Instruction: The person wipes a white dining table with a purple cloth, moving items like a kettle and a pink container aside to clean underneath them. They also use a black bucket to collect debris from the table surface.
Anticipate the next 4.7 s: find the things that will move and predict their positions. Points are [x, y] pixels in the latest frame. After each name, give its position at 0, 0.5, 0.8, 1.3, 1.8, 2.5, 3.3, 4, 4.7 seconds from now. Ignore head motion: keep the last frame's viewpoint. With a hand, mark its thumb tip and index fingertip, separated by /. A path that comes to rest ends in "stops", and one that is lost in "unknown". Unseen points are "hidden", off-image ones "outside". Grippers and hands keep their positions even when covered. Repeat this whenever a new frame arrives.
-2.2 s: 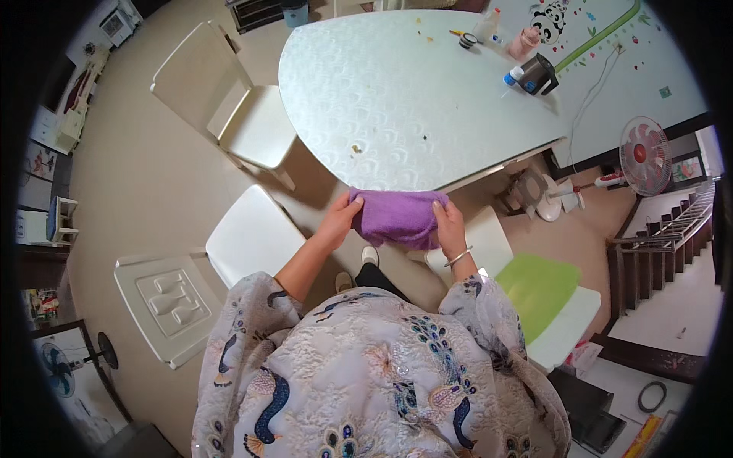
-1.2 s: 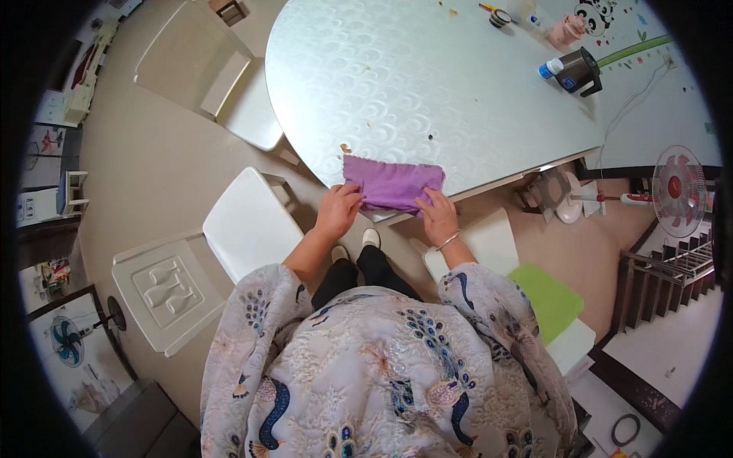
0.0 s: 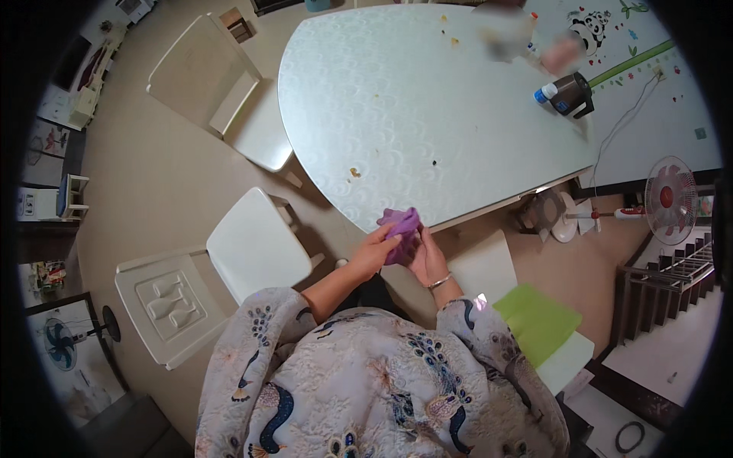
purple cloth: [402, 232] [467, 194] [427, 206] [447, 183] [445, 195] [461, 189] [472, 182] [486, 184] [467, 134]
left hand: [398, 236]/[404, 225] [382, 241]/[382, 232] [377, 243]/[379, 232] [376, 251]/[378, 239] [370, 242]/[371, 227] [442, 214]/[457, 195] [450, 212]/[458, 193] [465, 219]/[478, 193] [468, 172]/[460, 144]
right hand: [422, 227]/[408, 221] [451, 202]/[466, 187] [419, 220]/[430, 202] [426, 194]/[440, 178] [424, 204]/[448, 189] [456, 215]/[459, 193] [460, 203]/[466, 183] [475, 209]/[482, 186] [467, 157]/[462, 134]

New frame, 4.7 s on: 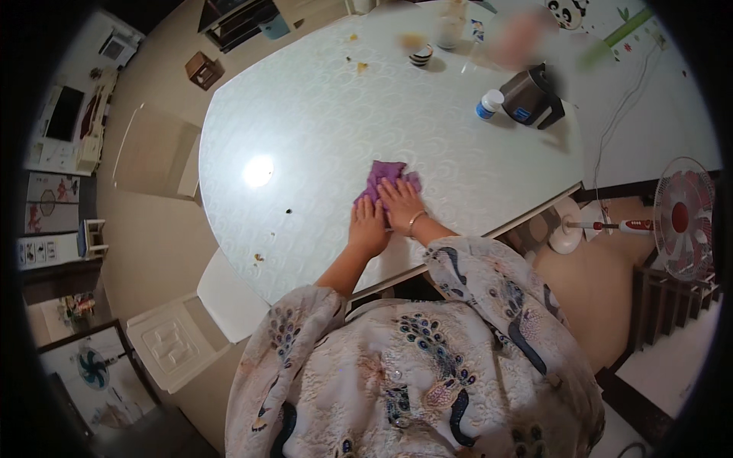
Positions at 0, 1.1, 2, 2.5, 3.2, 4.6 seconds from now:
purple cloth: [386, 184] [305, 218] [279, 280] [264, 243] [254, 213] [260, 192]
left hand: [388, 231]/[376, 199] [311, 263]/[296, 239] [287, 305]/[274, 290] [267, 269]/[258, 251] [257, 241]/[248, 221] [250, 185]/[249, 174]
right hand: [388, 212]/[380, 186] [310, 246]/[303, 221] [296, 309]/[282, 291] [276, 274]/[264, 251] [264, 240]/[255, 219] [266, 184]/[255, 175]

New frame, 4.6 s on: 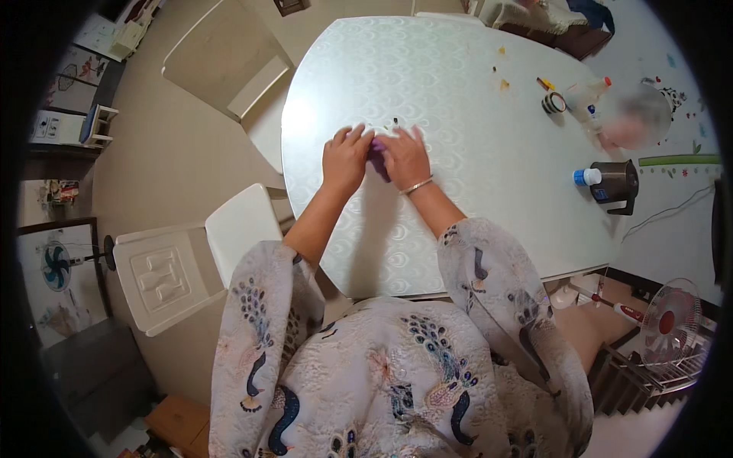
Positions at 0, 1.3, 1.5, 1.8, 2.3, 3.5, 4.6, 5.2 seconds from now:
purple cloth: [377, 158] [349, 212] [338, 190] [322, 183] [319, 138] [311, 122] [363, 242] [380, 175]
left hand: [367, 145]/[370, 132] [340, 248]/[340, 224] [334, 226]/[328, 201] [311, 212]/[310, 192] [307, 164]/[307, 144] [303, 156]/[303, 133] [349, 270]/[352, 246] [376, 210]/[367, 179]
right hand: [386, 153]/[379, 137] [357, 238]/[347, 225] [347, 218]/[336, 201] [329, 209]/[316, 193] [322, 160]/[314, 144] [313, 150]/[308, 129] [366, 273]/[359, 247] [382, 204]/[376, 180]

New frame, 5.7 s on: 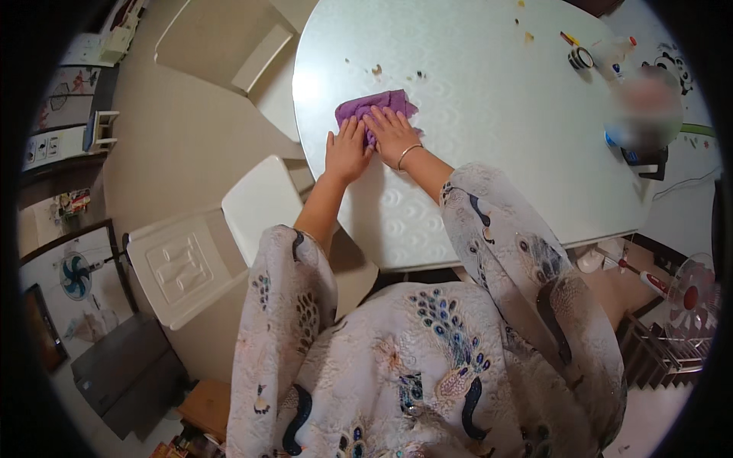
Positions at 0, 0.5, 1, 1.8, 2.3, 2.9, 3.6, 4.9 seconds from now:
purple cloth: [374, 112] [422, 234] [426, 207] [484, 140] [476, 127] [519, 101] [516, 120] [511, 213]
left hand: [370, 151]/[360, 124] [402, 267]/[409, 242] [401, 236]/[409, 212] [471, 175]/[472, 146] [467, 164]/[464, 136] [510, 129]/[510, 105] [501, 148]/[506, 125] [485, 238]/[499, 219]
right hand: [377, 146]/[367, 119] [423, 265]/[419, 241] [418, 233]/[420, 207] [482, 171]/[481, 143] [481, 159]/[474, 132] [519, 129]/[518, 104] [511, 150]/[513, 124] [496, 246]/[507, 218]

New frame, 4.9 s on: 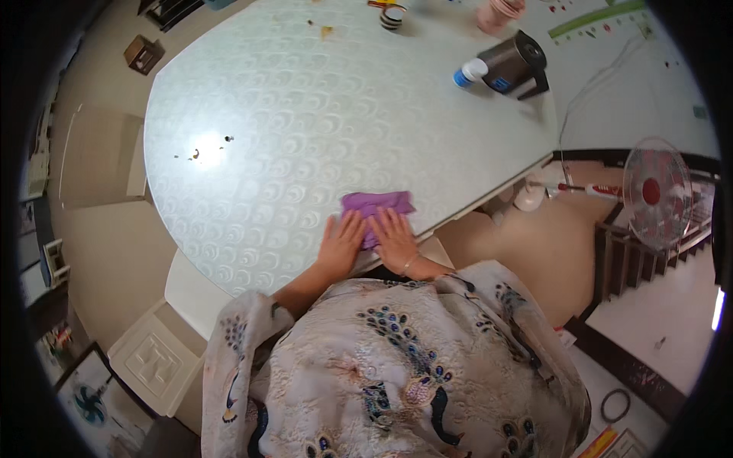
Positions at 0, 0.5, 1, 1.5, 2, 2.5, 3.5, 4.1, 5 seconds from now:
purple cloth: [374, 210] [418, 211] [416, 75] [403, 96] [395, 62] [477, 144] [542, 110] [475, 161] [541, 127]
left hand: [356, 246]/[363, 221] [389, 241]/[400, 219] [394, 129]/[391, 101] [380, 156]/[377, 128] [375, 109]/[369, 88] [450, 183]/[456, 158] [517, 154]/[513, 122] [468, 215]/[448, 190] [514, 168]/[509, 140]
right hand: [376, 247]/[372, 216] [412, 242]/[412, 215] [408, 123]/[401, 96] [399, 146]/[388, 119] [388, 102]/[378, 79] [464, 185]/[468, 157] [515, 143]/[516, 120] [467, 194]/[451, 178] [516, 157]/[513, 136]

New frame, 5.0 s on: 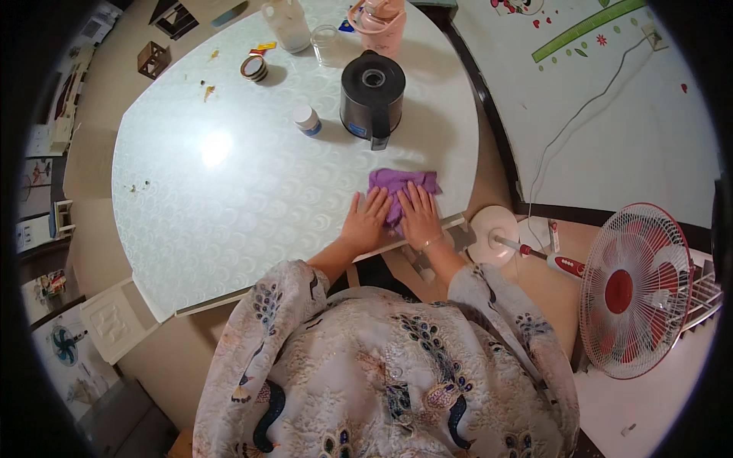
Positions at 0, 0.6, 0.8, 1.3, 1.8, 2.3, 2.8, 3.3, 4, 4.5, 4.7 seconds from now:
purple cloth: [401, 187] [379, 185] [373, 163] [355, 179] [355, 179] [355, 179] [355, 179] [369, 163] [307, 75] [360, 132] [378, 164]
dark metal kettle: [372, 96] [372, 96] [372, 96] [372, 96] [361, 99] [250, 155] [235, 169] stops
small white bottle with blue label: [307, 120] [307, 120] [307, 120] [307, 120] [284, 139] [207, 200] [202, 200] [202, 200] hidden hidden hidden
right hand: [403, 218]/[399, 192] [398, 219]/[390, 192] [394, 193]/[386, 168] [375, 158]/[402, 136] [371, 141]/[382, 133] [272, 196]/[281, 179] [330, 196]/[329, 175] [389, 203]/[382, 173] [323, 113]/[315, 92] [375, 183]/[367, 154] [392, 217]/[384, 187]

